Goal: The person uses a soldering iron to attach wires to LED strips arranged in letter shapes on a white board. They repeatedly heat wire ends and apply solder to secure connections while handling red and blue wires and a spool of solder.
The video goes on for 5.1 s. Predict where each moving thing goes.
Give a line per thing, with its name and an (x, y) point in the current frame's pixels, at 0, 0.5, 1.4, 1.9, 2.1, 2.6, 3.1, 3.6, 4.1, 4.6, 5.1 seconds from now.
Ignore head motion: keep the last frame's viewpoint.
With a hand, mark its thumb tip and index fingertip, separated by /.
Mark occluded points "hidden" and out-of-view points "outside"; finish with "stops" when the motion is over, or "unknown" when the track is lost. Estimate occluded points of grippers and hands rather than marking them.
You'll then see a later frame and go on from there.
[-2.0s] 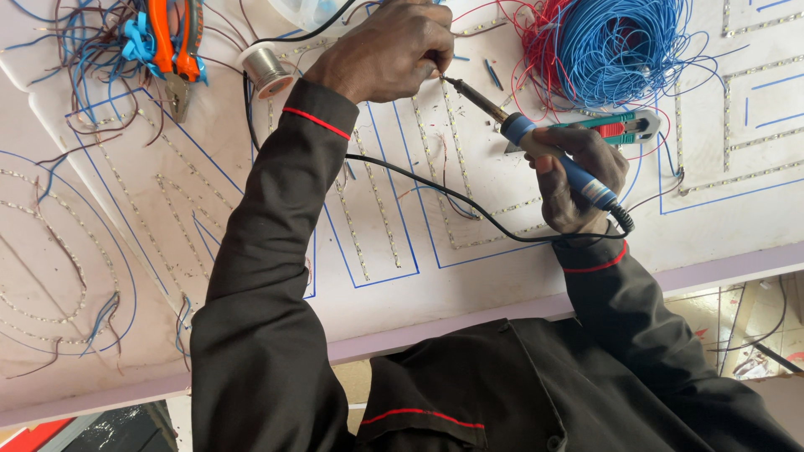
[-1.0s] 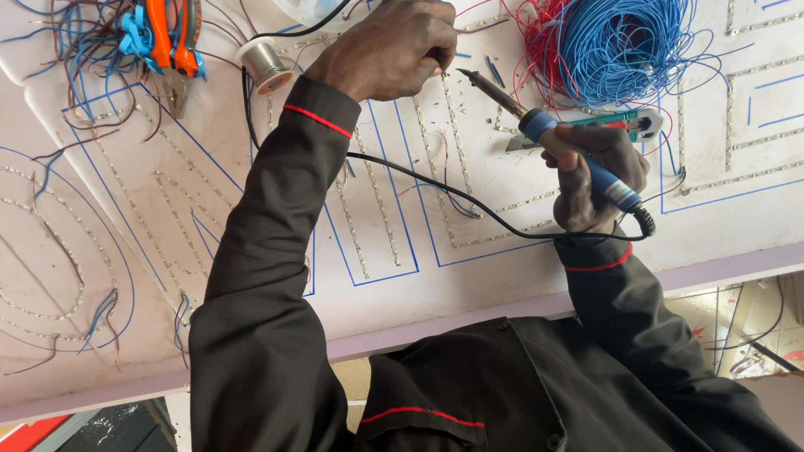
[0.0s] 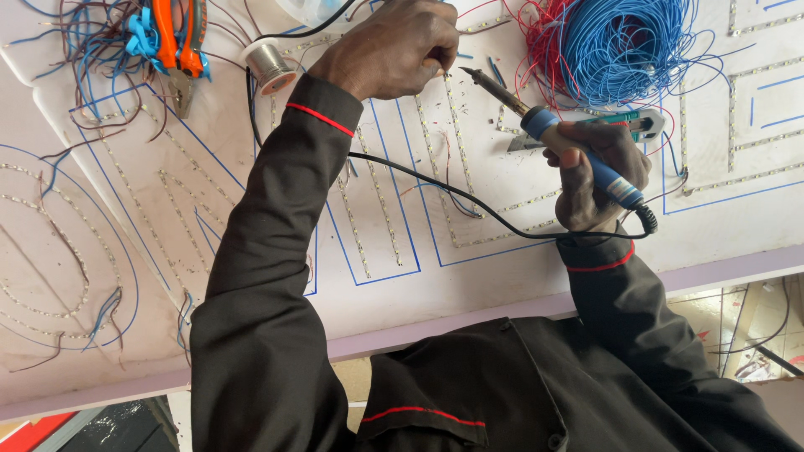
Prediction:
blue-handled soldering iron: (540, 123) (542, 123) (542, 125) (543, 128) (552, 110) (550, 97) (533, 53) (513, 85) (533, 137) (505, 142) (500, 141)
left hand: (428, 63)/(435, 73) (429, 62)/(435, 73) (374, 99)/(410, 102) (409, 95)/(423, 98) (411, 93)/(420, 101) (411, 77)/(426, 79) (416, 85)/(427, 90) (412, 79)/(421, 86) (403, 90)/(411, 95) (391, 66)/(399, 86) (390, 60)/(404, 75)
right hand: (576, 148)/(566, 131) (578, 147)/(568, 130) (582, 153)/(568, 130) (577, 162)/(568, 136) (554, 169)/(555, 133) (521, 149)/(522, 137) (483, 121)/(479, 133) (502, 157)/(502, 101) (578, 166)/(563, 137) (539, 169)/(531, 138) (531, 170)/(525, 139)

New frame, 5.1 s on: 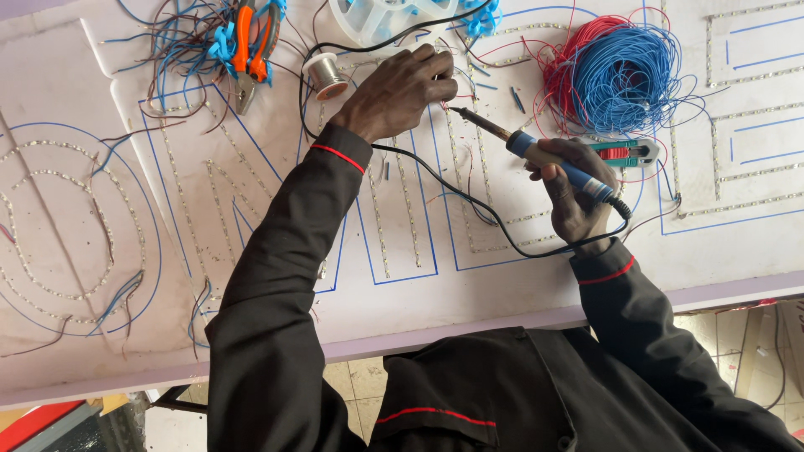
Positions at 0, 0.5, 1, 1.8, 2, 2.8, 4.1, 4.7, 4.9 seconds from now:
blue-handled soldering iron: (520, 144) (521, 143) (518, 145) (516, 147) (515, 146) (522, 147) (550, 132) (544, 134) (543, 134)
right hand: (549, 166)/(541, 147) (550, 166)/(542, 147) (546, 168)/(539, 150) (541, 173)/(537, 153) (538, 173)/(536, 152) (548, 173)/(541, 153) (578, 161)/(574, 139) (573, 163)/(566, 140) (572, 163)/(565, 140)

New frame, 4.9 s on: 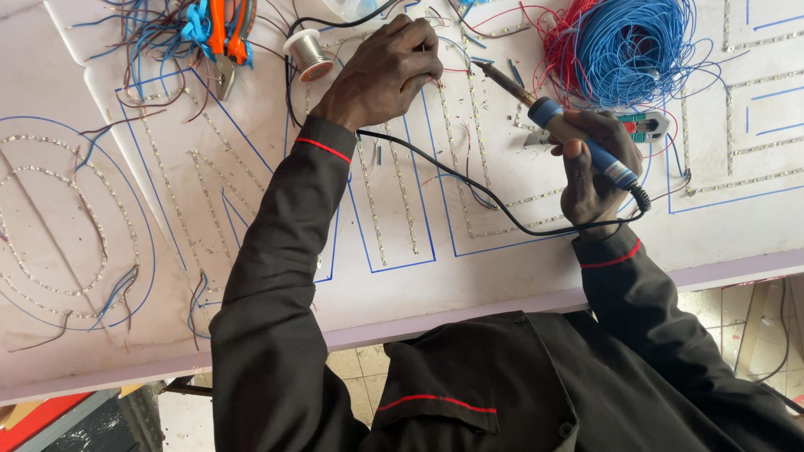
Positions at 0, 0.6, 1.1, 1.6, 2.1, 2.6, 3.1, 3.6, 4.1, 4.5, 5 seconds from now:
blue-handled soldering iron: (545, 113) (548, 113) (552, 112) (559, 111) (564, 109) (575, 109) (567, 114) (544, 127) (521, 132) stops
left hand: (428, 69)/(431, 78) (403, 34)/(428, 23) (432, 42)/(448, 49) (425, 44)/(446, 46) (437, 80)/(464, 89) (440, 79)/(454, 81) (430, 84)/(430, 88) (426, 68)/(438, 82) (435, 76)/(438, 85) stops
right hand: (577, 144)/(570, 118) (580, 145)/(573, 119) (580, 145)/(576, 118) (591, 142)/(583, 116) (595, 142)/(587, 114) (609, 144)/(598, 115) (603, 145)/(592, 120) (581, 152)/(568, 130) (546, 160)/(543, 139) stops

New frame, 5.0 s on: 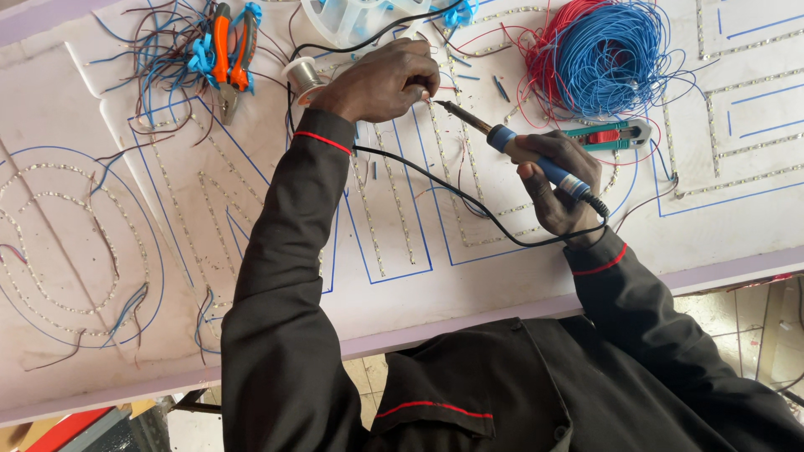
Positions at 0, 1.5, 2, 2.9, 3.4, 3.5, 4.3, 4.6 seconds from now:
blue-handled soldering iron: (501, 138) (493, 145) (491, 145) (491, 146) (493, 148) (493, 147) (508, 139) (557, 107)
right hand: (524, 166)/(522, 144) (512, 176)/(515, 153) (509, 176)/(511, 154) (508, 178)/(510, 157) (510, 180)/(510, 159) (511, 180)/(511, 159) (528, 171)/(531, 148) (570, 159)/(573, 123)

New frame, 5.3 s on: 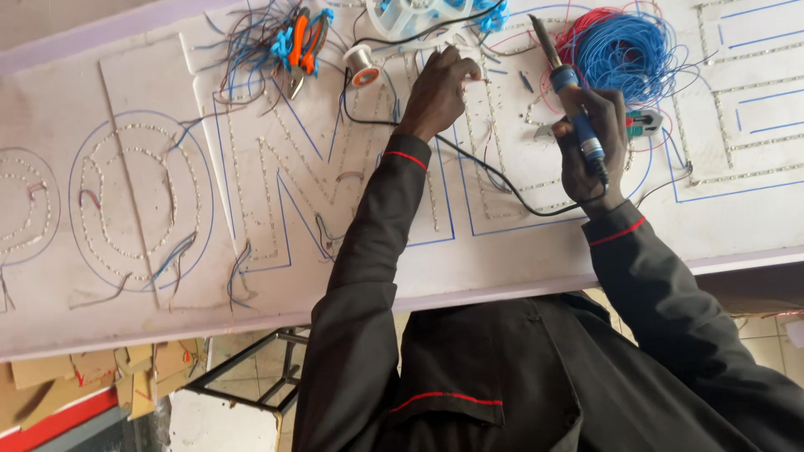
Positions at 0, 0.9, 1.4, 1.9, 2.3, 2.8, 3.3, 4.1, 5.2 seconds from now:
blue-handled soldering iron: (564, 80) (523, 99) (494, 71) (316, 103) (323, 87) (350, 103) (330, 97) (353, 89) (339, 96)
thin dark wire piece: hidden hidden hidden hidden (315, 141) (322, 144) (298, 130) (303, 127) (311, 135)
left hand: (454, 86)/(477, 80) (457, 90)/(471, 64) (362, 119)/(373, 110) (285, 107)/(280, 94) (326, 137)/(326, 127) (311, 131)/(316, 124) (265, 106)/(272, 100) (264, 110)/(270, 108) (311, 122)/(313, 123)
right hand: (564, 124)/(574, 93) (534, 146)/(541, 113) (468, 115)/(460, 110) (306, 153)/(299, 150) (300, 149)/(299, 146) (325, 146)/(324, 151) (317, 147)/(310, 151) (330, 129)/(329, 131) (313, 140)/(312, 149)

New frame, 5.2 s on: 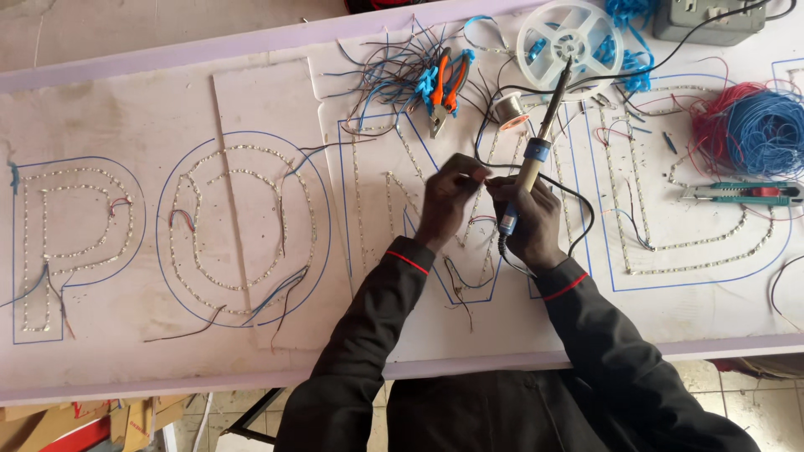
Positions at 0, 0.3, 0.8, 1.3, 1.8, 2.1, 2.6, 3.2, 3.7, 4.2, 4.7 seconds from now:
blue-handled soldering iron: (536, 151) (528, 149) (529, 148) (592, 146) (600, 141) (580, 146) (606, 139) (596, 151) (628, 142) (727, 152) (785, 152)
orange-handled pliers: (443, 100) (443, 100) (443, 100) (443, 100) (443, 100) (443, 100) (443, 100) (445, 103) (470, 99) (633, 166) hidden
thin dark wire piece: (485, 183) (478, 180) (482, 182) (508, 173) (507, 185) (497, 191) (517, 197) (520, 211) (550, 210) hidden hidden
curved dark and blue wire piece: (371, 133) (398, 144) (437, 159) (412, 156) (413, 175) (414, 176) (432, 200) (453, 227) stops
left hand: (481, 170)/(483, 170) (381, 116)/(365, 98) (416, 147)/(415, 147) (464, 177)/(465, 181) (488, 195)/(489, 199) (482, 203)/(484, 206) (460, 130)/(459, 120) (459, 112)/(435, 120) (460, 109)/(458, 88) (595, 163)/(608, 153) (666, 202)/(663, 184)
right hand: (491, 189)/(492, 199) (489, 186)/(488, 197) (490, 186)/(489, 198) (521, 174)/(527, 186) (530, 167)/(544, 175) (515, 174)/(531, 179) (529, 169)/(544, 178) (532, 182)/(540, 190) (562, 175)/(565, 180) (653, 180)/(649, 187) (711, 197)/(714, 189)

